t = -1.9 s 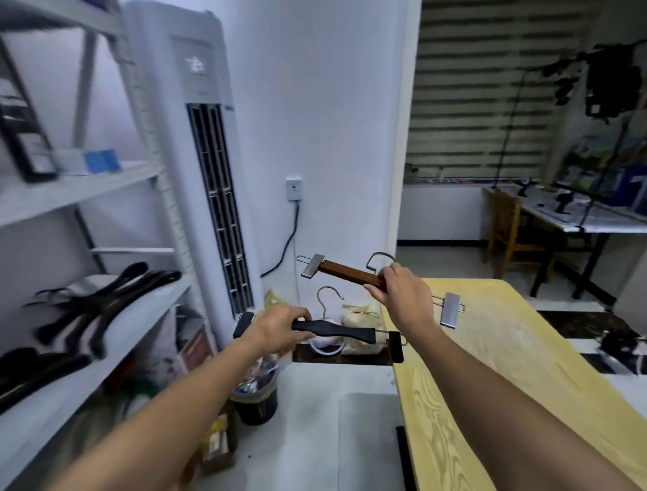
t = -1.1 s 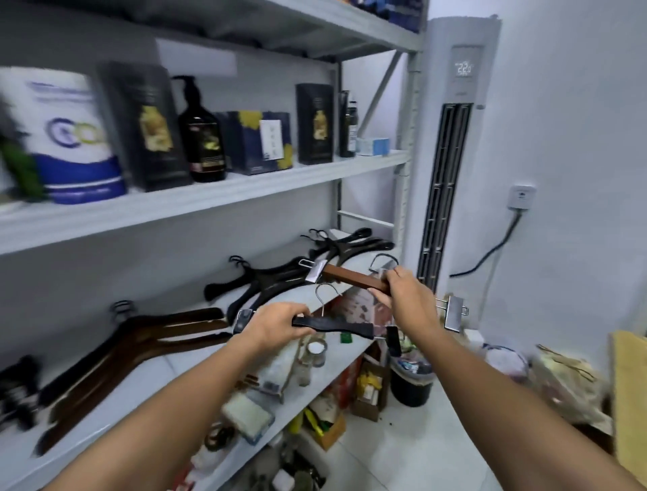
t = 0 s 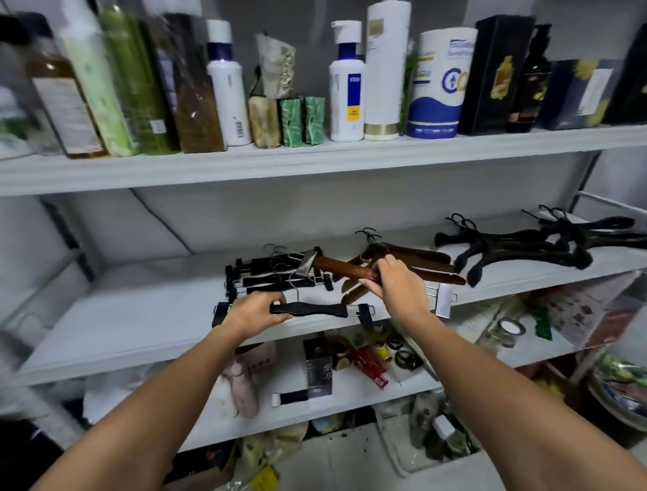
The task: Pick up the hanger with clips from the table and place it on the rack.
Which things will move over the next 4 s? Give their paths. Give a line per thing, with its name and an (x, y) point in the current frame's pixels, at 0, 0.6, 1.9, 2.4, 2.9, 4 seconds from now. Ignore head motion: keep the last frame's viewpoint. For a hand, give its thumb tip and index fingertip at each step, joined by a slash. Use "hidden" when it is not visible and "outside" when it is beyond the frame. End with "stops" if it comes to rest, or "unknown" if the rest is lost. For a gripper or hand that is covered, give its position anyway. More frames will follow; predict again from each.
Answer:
black plastic clip hanger: (296, 309) (281, 293) stops
wooden hanger with metal clips: (372, 275) (341, 241) (273, 232) (195, 253) (140, 284) (148, 291)
left hand: (293, 312)/(285, 302) (280, 294)/(272, 290) (221, 275)/(217, 269) (137, 262)/(126, 242) (120, 271)/(118, 249) (211, 251)/(217, 226)
right hand: (359, 280)/(378, 275) (336, 251)/(351, 249) (277, 254)/(288, 247) (205, 272)/(218, 261) (155, 291)/(168, 281) (250, 247)/(253, 232)

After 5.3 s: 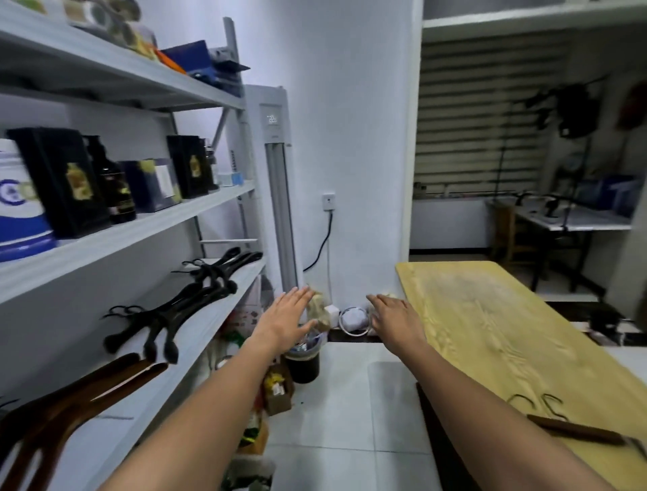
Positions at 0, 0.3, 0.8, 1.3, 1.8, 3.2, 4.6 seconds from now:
wooden hanger with metal clips: hidden hidden (499, 398) (499, 398) (499, 398) (514, 415) (495, 376)
wooden hanger with metal clips: (568, 428) (568, 428) (568, 428) (568, 428) (568, 428) (565, 425) (574, 385)
left hand: (318, 316)/(313, 283) (360, 302)/(357, 274) (417, 276)/(421, 256) (456, 288)/(463, 270) (482, 323)/(491, 304) (496, 409)/(505, 402) (485, 378)/(487, 370)
right hand: (372, 314)/(367, 294) (415, 310)/(412, 291) (471, 295)/(475, 280) (508, 304)/(516, 292) (536, 330)/(545, 318) (577, 421)/(579, 404) (587, 378)/(598, 402)

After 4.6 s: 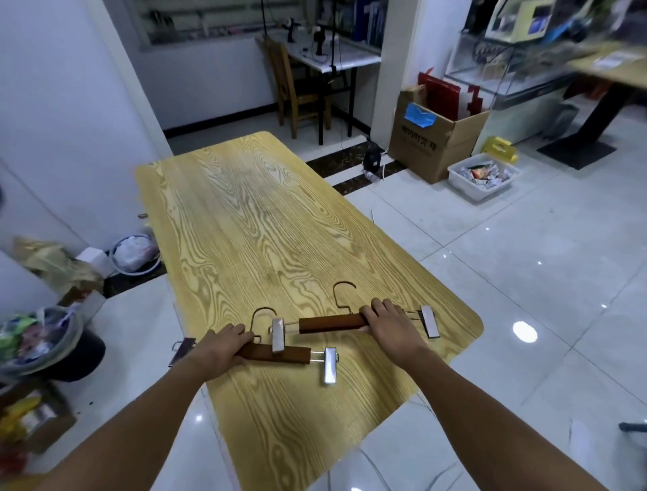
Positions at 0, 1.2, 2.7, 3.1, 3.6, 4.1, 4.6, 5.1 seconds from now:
wooden hanger with metal clips: (261, 352) outside hidden hidden hidden hidden hidden hidden
wooden hanger with metal clips: (346, 322) outside hidden hidden hidden hidden hidden hidden
left hand: (252, 357)/(255, 335) outside unknown
right hand: (356, 316)/(370, 324) outside unknown

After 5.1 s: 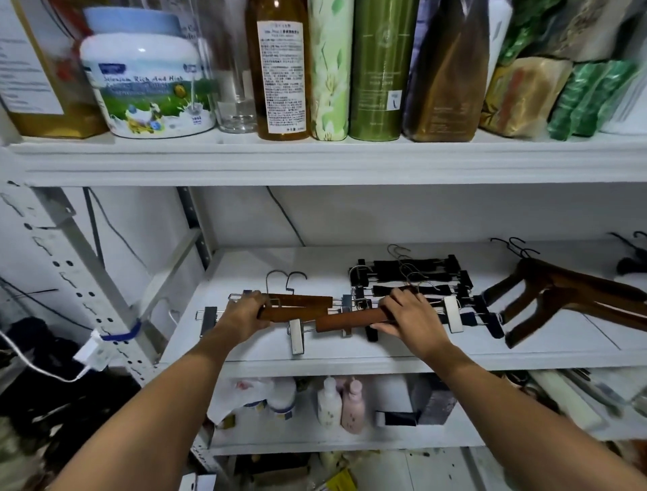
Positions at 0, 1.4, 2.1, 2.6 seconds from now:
wooden hanger with metal clips: (365, 318) (285, 329) stops
left hand: (271, 322)/(271, 306) (269, 303)/(266, 285) (265, 314)/(263, 292) (262, 314)/(260, 294)
right hand: (372, 320)/(386, 309) (286, 337)/(303, 330) (289, 315)/(314, 293) (285, 314)/(308, 292)

